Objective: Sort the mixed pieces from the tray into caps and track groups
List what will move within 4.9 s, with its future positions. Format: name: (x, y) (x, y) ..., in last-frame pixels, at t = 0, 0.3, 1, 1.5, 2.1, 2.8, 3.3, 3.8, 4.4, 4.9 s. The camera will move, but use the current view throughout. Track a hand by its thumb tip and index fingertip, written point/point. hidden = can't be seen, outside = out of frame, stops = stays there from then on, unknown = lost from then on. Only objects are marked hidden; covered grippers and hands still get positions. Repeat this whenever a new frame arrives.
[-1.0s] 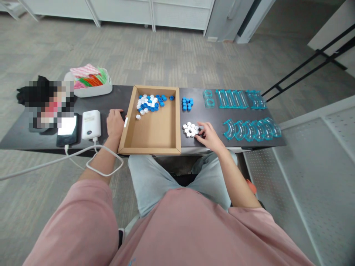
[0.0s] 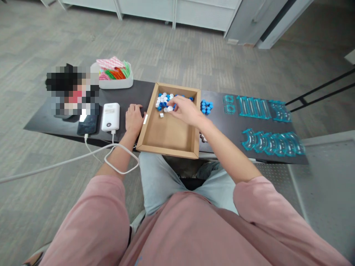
white cap: (170, 109) (225, 119) (216, 142) hidden hidden hidden hidden hidden hidden hidden
white cap: (161, 115) (161, 115) (161, 115) (161, 115) (161, 118) (235, 131) (219, 137) hidden hidden hidden
blue cap: hidden hidden hidden hidden hidden hidden hidden hidden (172, 119) (162, 126)
right hand: (170, 111)/(167, 108) (223, 122)/(225, 116) (214, 146)/(214, 140) (205, 135)/(203, 129) (161, 120)/(156, 118) (228, 131)/(226, 129) (217, 141)/(214, 132) (176, 115)/(172, 111) (171, 122)/(170, 119) (218, 104)/(218, 103)

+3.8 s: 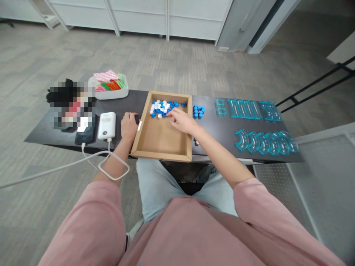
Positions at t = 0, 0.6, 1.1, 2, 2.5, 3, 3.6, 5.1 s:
blue cap: hidden hidden (213, 108) (203, 117) hidden hidden hidden hidden
blue cap: hidden (166, 125) (157, 132) (157, 132) (157, 132) (165, 131) (208, 120) hidden
right hand: (170, 121)/(166, 117) (165, 127)/(165, 124) (209, 108)/(209, 107) (196, 118)/(201, 112) (180, 114)/(179, 109) (163, 134)/(162, 132) (204, 122)/(208, 118) (172, 121)/(168, 120)

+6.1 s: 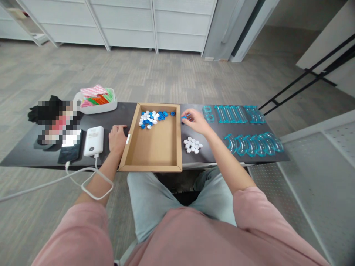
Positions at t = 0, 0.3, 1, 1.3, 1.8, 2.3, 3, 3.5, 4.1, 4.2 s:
blue cap: (184, 118) (195, 119) hidden hidden hidden hidden hidden hidden hidden hidden
blue cap: hidden hidden hidden hidden (182, 114) (197, 123) (195, 124) hidden hidden hidden
blue cap: hidden hidden hidden hidden (166, 114) (166, 114) (166, 114) (172, 112) (179, 110) (188, 106)
right hand: (182, 120)/(181, 118) (195, 120)/(198, 119) (174, 121)/(170, 118) (162, 120)/(160, 117) (179, 117)/(176, 116) (194, 125)/(198, 123) (196, 123)/(197, 120) (167, 118)/(164, 119) (179, 112)/(177, 108) (188, 110)/(186, 105)

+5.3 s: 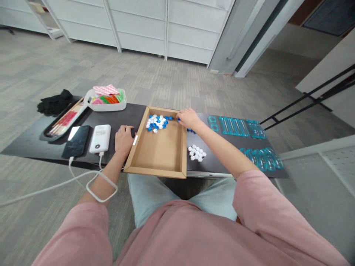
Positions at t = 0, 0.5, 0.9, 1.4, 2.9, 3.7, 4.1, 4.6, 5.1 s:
blue cap: (178, 120) (186, 115) (193, 111) (203, 128) hidden hidden hidden hidden hidden
white cap: hidden hidden hidden hidden hidden (163, 126) (207, 138) (199, 146) (199, 146)
right hand: (180, 120)/(177, 119) (177, 123)/(175, 123) (192, 114)/(189, 110) (204, 131)/(204, 130) unknown

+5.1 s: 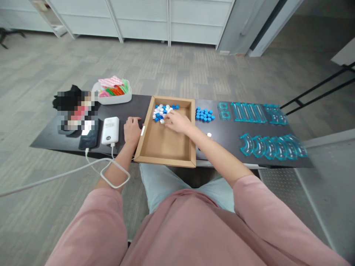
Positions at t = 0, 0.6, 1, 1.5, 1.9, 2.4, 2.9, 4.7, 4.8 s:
white cap: (162, 121) (156, 124) (169, 130) (221, 135) (218, 133) hidden hidden hidden hidden
white cap: hidden hidden hidden (164, 115) (164, 115) (164, 115) (167, 124) hidden hidden
right hand: (167, 124)/(164, 120) (158, 126)/(155, 124) (170, 131)/(165, 128) (219, 135)/(223, 134) (218, 135)/(220, 134) (175, 119)/(170, 117) (168, 125)/(164, 125) unknown

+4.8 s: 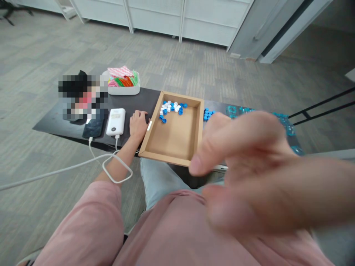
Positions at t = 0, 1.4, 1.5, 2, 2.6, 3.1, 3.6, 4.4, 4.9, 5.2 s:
white cap: hidden (231, 143) (228, 148) (219, 152) hidden hidden hidden hidden hidden hidden
blue cap: hidden hidden hidden hidden hidden (163, 121) (222, 123) hidden hidden hidden
blue cap: hidden hidden hidden hidden hidden hidden (163, 126) (163, 126) (159, 143) (196, 117)
right hand: (203, 195)/(220, 180) (229, 145)/(228, 140) (226, 151)/(224, 144) (218, 155)/(219, 146) (200, 135)/(200, 131) (163, 123)/(160, 119) (220, 123)/(223, 123) (193, 121)/(191, 120) (161, 145)/(154, 145) (196, 119)/(194, 117)

